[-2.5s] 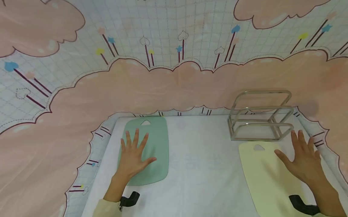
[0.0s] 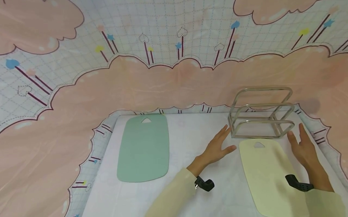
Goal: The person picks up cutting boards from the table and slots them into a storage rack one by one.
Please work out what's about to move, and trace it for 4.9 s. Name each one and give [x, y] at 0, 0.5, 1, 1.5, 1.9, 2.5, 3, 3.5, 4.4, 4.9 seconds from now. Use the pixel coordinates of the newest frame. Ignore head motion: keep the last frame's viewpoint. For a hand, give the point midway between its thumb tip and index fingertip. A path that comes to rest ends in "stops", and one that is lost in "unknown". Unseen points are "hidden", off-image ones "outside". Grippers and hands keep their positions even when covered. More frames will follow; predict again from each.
metal wire rack: [260, 113] [260, 113] [261, 114] [259, 113] [255, 113] [250, 113] [245, 113] [239, 113] [230, 114] [226, 115]
left hand: [229, 136] [237, 134] [239, 130] [237, 127] [234, 127] [229, 127] [224, 128] [219, 129] [210, 132] [207, 134]

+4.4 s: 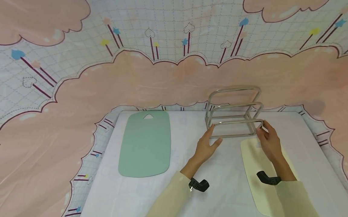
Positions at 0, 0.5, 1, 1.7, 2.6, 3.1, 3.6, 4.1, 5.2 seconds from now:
metal wire rack: [233, 113] [229, 114] [224, 116] [218, 116] [212, 118] [207, 119] [205, 120] [204, 123] [203, 125]
left hand: [213, 131] [210, 132] [205, 133] [199, 136] [192, 139] [186, 139] [182, 140] [180, 140] [168, 141]
right hand: [257, 125] [253, 125] [248, 127] [241, 128] [234, 131] [230, 134] [227, 137] [226, 140] [218, 148]

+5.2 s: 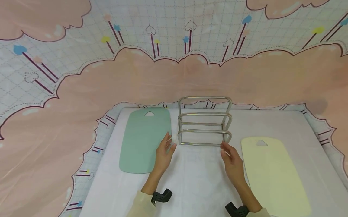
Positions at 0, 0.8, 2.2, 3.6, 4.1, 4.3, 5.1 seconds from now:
green cutting board: [146, 140] [146, 140] [146, 140] [145, 144] [141, 141] [141, 138] [138, 133]
left hand: [168, 139] [127, 136] [113, 135] [122, 137] [115, 133] [114, 130] [110, 126]
right hand: [218, 146] [168, 153] [162, 149] [167, 149] [165, 146] [162, 143] [161, 136]

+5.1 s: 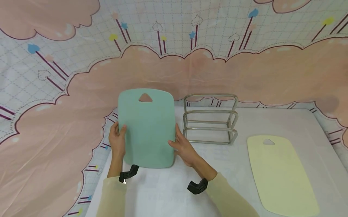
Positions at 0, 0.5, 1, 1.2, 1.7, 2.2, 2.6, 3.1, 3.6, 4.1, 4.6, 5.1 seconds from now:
green cutting board: [147, 128] [145, 124] [141, 121] [140, 120] [138, 118] [137, 119] [135, 120] [134, 120] [131, 114] [140, 103] [151, 99] [158, 99]
left hand: [118, 123] [117, 122] [113, 122] [113, 122] [113, 122] [112, 123] [111, 125] [109, 127] [106, 125] [113, 115] [123, 110] [131, 109]
right hand: [169, 131] [168, 130] [166, 130] [167, 129] [168, 128] [167, 128] [164, 126] [161, 119] [161, 113] [171, 103] [179, 99] [185, 100]

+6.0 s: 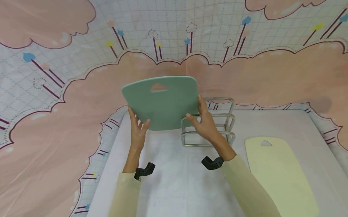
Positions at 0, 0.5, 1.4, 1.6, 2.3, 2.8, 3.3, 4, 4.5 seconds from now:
green cutting board: [163, 103] [166, 102] [177, 101] [179, 101] [183, 100] [189, 100] [191, 99] [195, 99] hidden
left hand: [135, 113] [140, 112] [148, 110] [150, 109] [153, 109] [158, 108] [160, 108] unknown
right hand: [190, 104] [193, 104] [204, 104] [206, 104] [211, 104] [215, 103] [218, 103] [223, 103] unknown

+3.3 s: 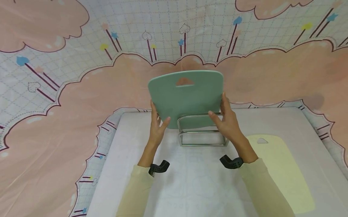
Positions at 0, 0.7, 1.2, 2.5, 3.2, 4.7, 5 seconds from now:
green cutting board: [186, 99] [190, 99] hidden [203, 100] [208, 101] [206, 97] [206, 97]

